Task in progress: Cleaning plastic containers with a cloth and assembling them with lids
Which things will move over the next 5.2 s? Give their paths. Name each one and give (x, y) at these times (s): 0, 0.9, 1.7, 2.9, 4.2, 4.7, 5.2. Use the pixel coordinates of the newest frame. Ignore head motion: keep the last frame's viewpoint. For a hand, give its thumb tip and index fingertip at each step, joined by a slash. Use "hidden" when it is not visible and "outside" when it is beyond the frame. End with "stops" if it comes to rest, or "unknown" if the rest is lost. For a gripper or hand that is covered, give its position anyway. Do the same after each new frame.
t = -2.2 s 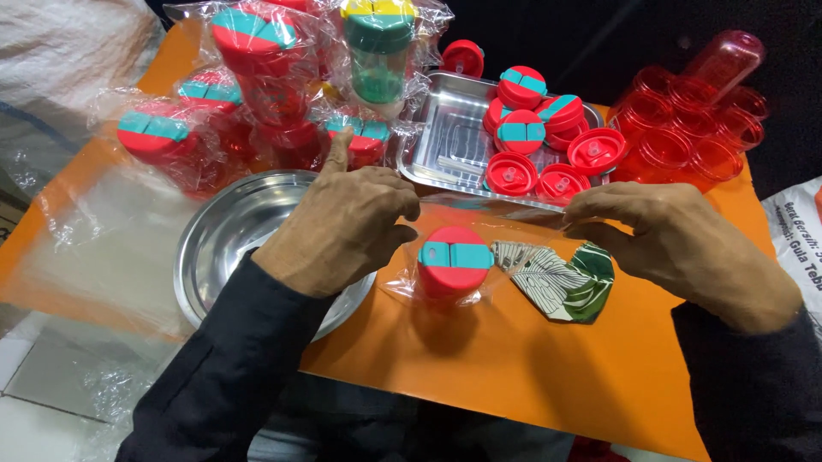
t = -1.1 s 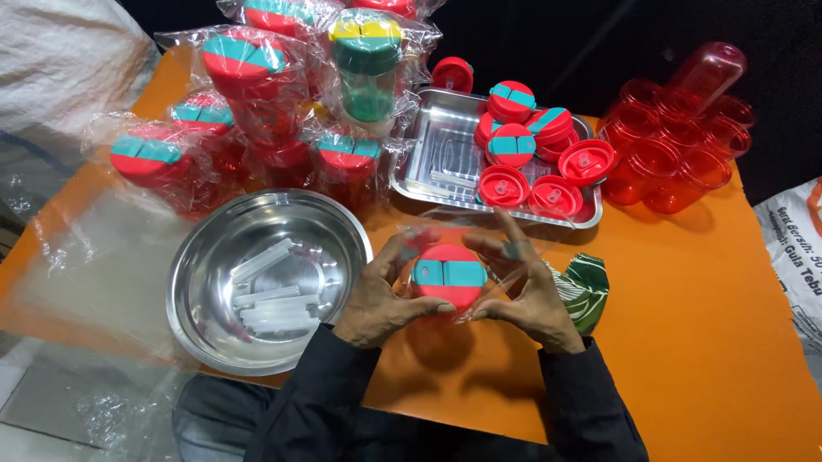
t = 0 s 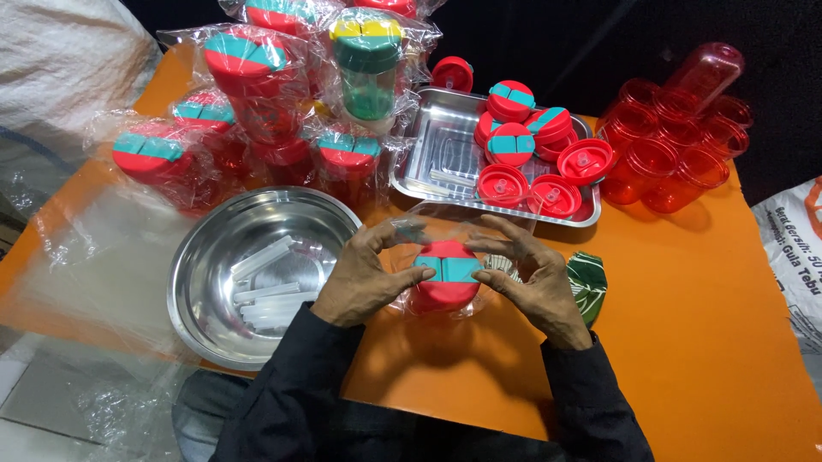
left hand: (436, 269)/(425, 237) (420, 267)/(427, 267) (448, 304)/(415, 283) (459, 312)/(438, 261) (434, 314)/(442, 238) (406, 310)/(423, 245) (409, 282)/(426, 236)
right hand: (473, 280)/(484, 216) (486, 271)/(483, 271) (492, 279)/(484, 280) (488, 315)/(476, 321) (424, 327)/(443, 222) (425, 313)/(444, 235) (426, 309)/(450, 237)

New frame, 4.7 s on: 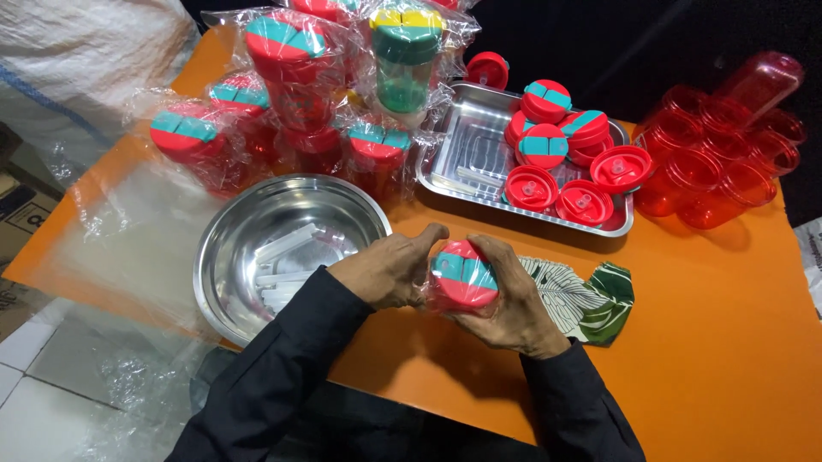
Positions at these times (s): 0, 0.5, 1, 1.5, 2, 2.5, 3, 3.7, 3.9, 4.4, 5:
red tumbler with red-teal lid in clear plastic bag: (464, 277) (464, 277) (465, 275) (469, 271) (467, 273) (459, 267) (453, 269) (513, 183) (523, 122) (490, 89) (488, 82)
left hand: (423, 311)/(446, 246) (428, 282)/(449, 237) (425, 272)/(449, 223) (463, 280)/(441, 222) (484, 285)/(457, 233) (462, 325)/(448, 220) (444, 304)/(442, 233) (502, 202)/(472, 116) (471, 155)/(449, 120) (478, 165)/(477, 139) (478, 160)/(476, 131)
right hand: (444, 316)/(469, 239) (444, 312)/(475, 240) (444, 301)/(483, 241) (437, 283)/(500, 245) (426, 338)/(507, 272) (449, 329)/(485, 226) (466, 310)/(448, 228) (483, 211)/(526, 137) (500, 140)/(543, 80) (472, 106)/(512, 57) (473, 98)/(506, 49)

